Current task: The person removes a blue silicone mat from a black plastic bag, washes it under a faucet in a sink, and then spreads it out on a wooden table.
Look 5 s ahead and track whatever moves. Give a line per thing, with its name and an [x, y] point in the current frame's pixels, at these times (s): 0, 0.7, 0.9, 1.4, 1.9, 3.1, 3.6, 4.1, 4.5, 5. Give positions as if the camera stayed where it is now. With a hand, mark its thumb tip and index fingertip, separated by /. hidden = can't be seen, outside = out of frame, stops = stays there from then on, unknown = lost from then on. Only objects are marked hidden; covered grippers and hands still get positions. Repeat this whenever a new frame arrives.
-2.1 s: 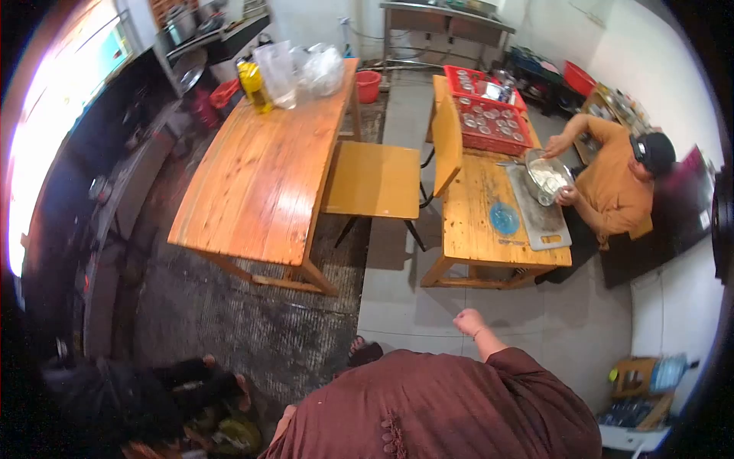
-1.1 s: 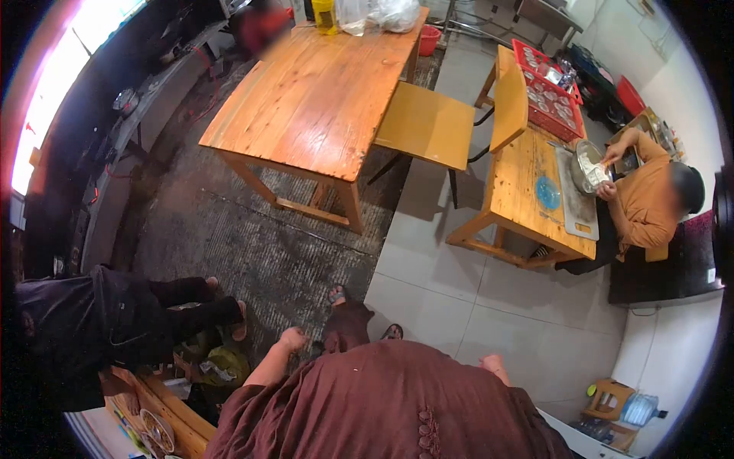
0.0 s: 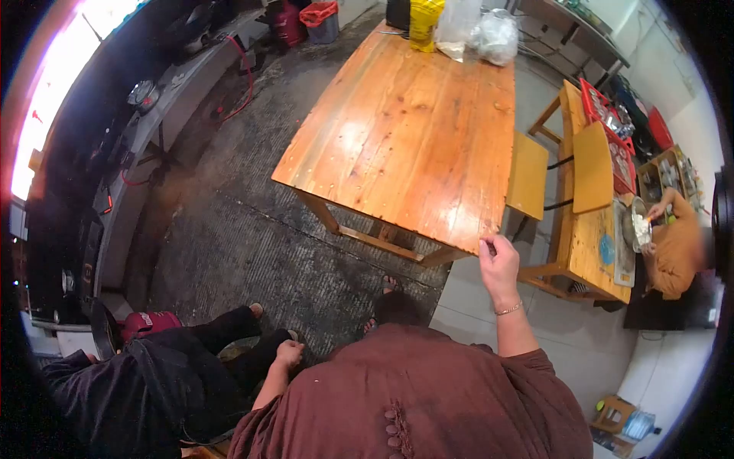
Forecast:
left hand: [302, 340]/[301, 346] [289, 318]/[287, 323] [266, 296]/[264, 303] [211, 239]/[211, 244] [217, 248]/[217, 251] [230, 130]/[227, 135] [305, 51]/[307, 52] [346, 3]/[348, 5] outside outside
right hand: [482, 240]/[484, 238] [368, 154]/[382, 136] [355, 159]/[377, 144] [351, 158]/[383, 145] [336, 97]/[357, 105] [326, 100]/[346, 100] [341, 85]/[350, 94] [345, 54]/[352, 60] [339, 64]/[347, 69] [356, 41]/[363, 45]

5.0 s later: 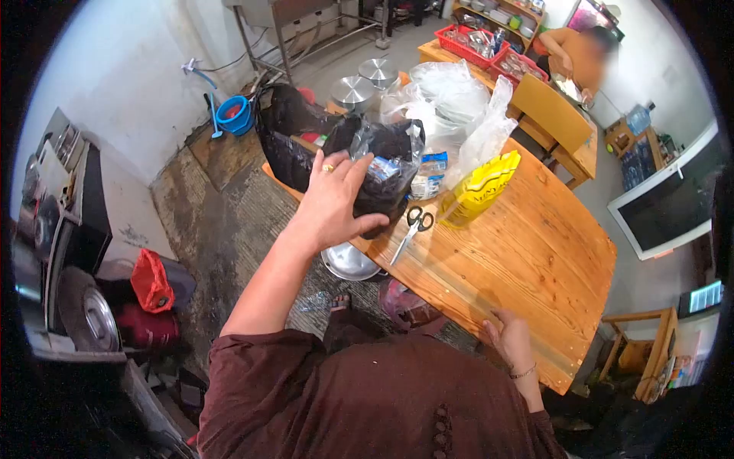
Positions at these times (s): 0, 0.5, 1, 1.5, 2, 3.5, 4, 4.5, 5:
black plastic bag of utensils: [295, 135] [295, 135] [306, 139] [311, 143] [304, 139] [296, 146] [275, 135] [288, 135] [312, 142]
left hand: [378, 211]/[370, 155] [329, 175]/[329, 140] [293, 164]/[293, 131] [295, 187]/[297, 162] [281, 177]/[281, 156] [195, 247]/[225, 245] [245, 242]/[246, 222] [271, 133]/[272, 115] [251, 143]/[261, 121]
right hand: [487, 321]/[495, 311] [428, 275]/[440, 266] [414, 237]/[426, 228] [362, 158]/[370, 139] [276, 122]/[278, 121] [290, 142]/[302, 140] [279, 145]/[282, 139] [268, 121]/[274, 117] [279, 159]/[284, 157]

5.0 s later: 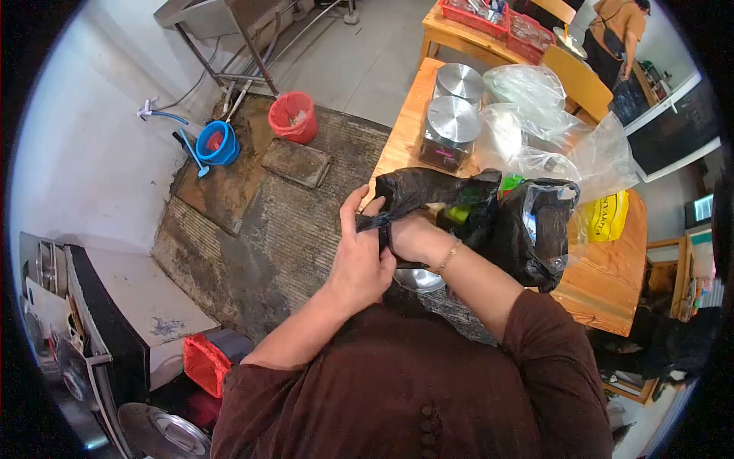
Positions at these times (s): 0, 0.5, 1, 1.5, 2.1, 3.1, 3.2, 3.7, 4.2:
blue silicone mat: hidden hidden [416, 207] [426, 192] [466, 174] [516, 373] [517, 370] [476, 375] [400, 352]
black plastic bag of utensils: [434, 204] [430, 208] [430, 205] [397, 205] [442, 228] stops
left hand: [382, 247]/[387, 212] [379, 249]/[386, 221] [388, 228]/[380, 198] [415, 243]/[383, 173] [426, 240]/[429, 194] [520, 363]/[521, 356] [516, 361]/[518, 355] [473, 362]/[476, 350] [387, 357]/[387, 341]
right hand: [390, 233]/[389, 226] [401, 228]/[400, 217] [431, 178]/[424, 175] [457, 138]/[438, 138] [577, 137]/[549, 112] [530, 371]/[522, 362] [530, 370]/[525, 362] [488, 379]/[488, 369] [446, 352]/[442, 350]

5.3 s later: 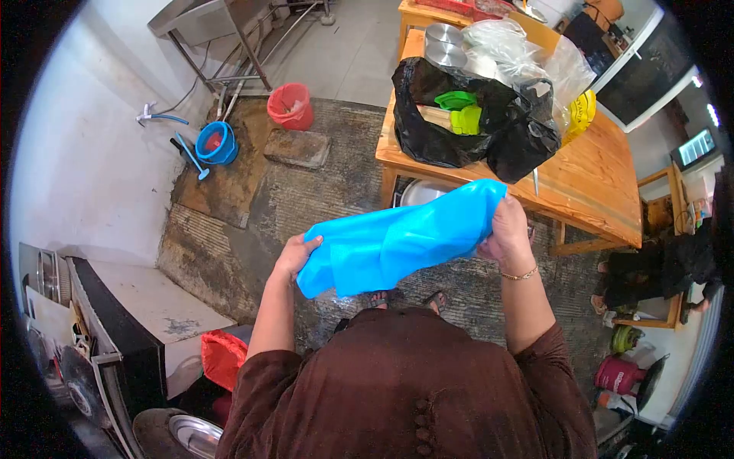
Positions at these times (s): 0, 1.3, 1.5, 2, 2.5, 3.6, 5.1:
blue silicone mat: [399, 240] [361, 210] [330, 206] [279, 223] [265, 253] [195, 255] [166, 168]
left hand: [322, 234]/[326, 235] [304, 187]/[310, 183] [277, 173]/[280, 174] [250, 208]/[255, 216] [215, 246]/[230, 241] [164, 251]/[174, 248] [155, 169]/[162, 169]
right hand: [487, 184]/[475, 186] [381, 182]/[383, 175] [389, 186]/[393, 185] [353, 181]/[352, 172] [459, 265]/[461, 263] [338, 225]/[343, 226] [271, 151]/[275, 154]

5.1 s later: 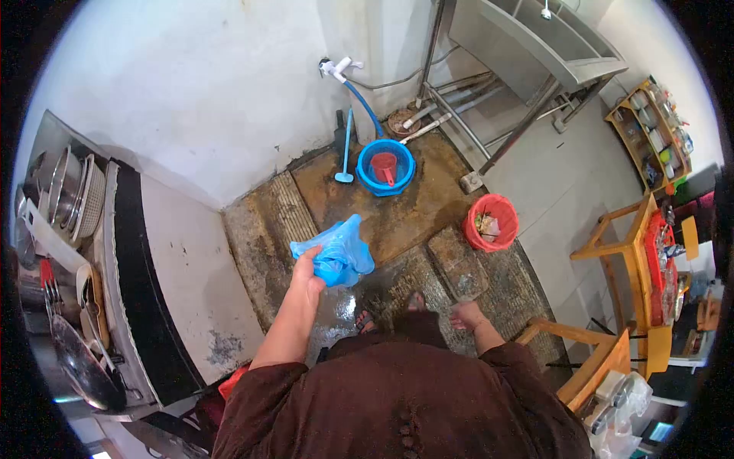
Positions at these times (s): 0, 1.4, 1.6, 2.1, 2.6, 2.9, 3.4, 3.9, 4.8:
blue silicone mat: [339, 254] [380, 222] [408, 220] [471, 188] [526, 159] [563, 159] [621, 145] [644, 121] [584, 7]
left hand: [321, 241]/[329, 240] [361, 194]/[369, 197] [385, 185]/[393, 189] [455, 136]/[455, 143] [517, 109]/[515, 115] [567, 107]/[563, 114] [635, 106]/[634, 111] [650, 81]/[648, 85] outside
right hand: [453, 304]/[452, 306] [503, 329]/[500, 334] [530, 328]/[526, 331] [550, 328]/[546, 329] [562, 300]/[558, 305] [582, 282]/[582, 288] [586, 291]/[584, 293] [612, 254]/[608, 257] [631, 86]/[627, 85]

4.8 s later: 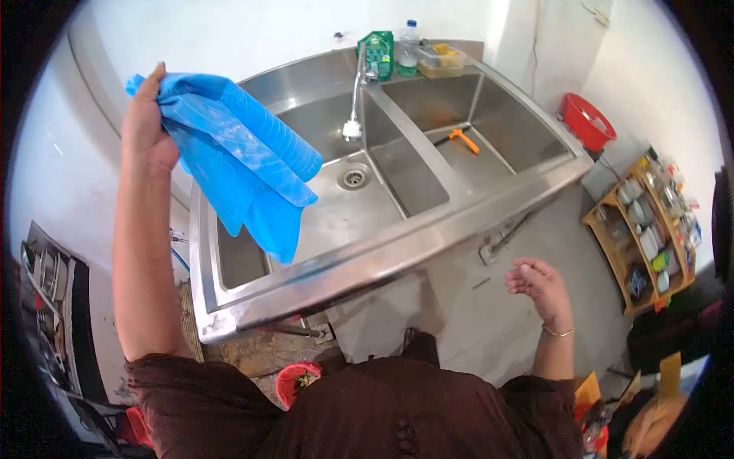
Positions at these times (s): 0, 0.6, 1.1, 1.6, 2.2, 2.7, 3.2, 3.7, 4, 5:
blue silicone mat: [239, 155] [306, 193] [354, 189] [355, 193] [352, 199] [351, 191] [338, 180] [334, 191] [356, 197] [366, 215]
left hand: [162, 63]/[170, 78] [295, 146]/[303, 153] [338, 155]/[344, 162] [341, 166]/[349, 172] [336, 172]/[342, 177] [339, 156]/[346, 158] [316, 171]/[323, 176] [346, 173]/[357, 175] [339, 168]/[354, 175] [345, 172]/[360, 174]
right hand: [526, 264]/[517, 260] [423, 87]/[425, 96] [376, 60]/[379, 73] [368, 72]/[369, 75] [375, 78]/[379, 69] [363, 180]/[368, 174] [354, 161]/[354, 163] [343, 164]/[336, 179] [347, 168]/[342, 183] [353, 173]/[345, 181]

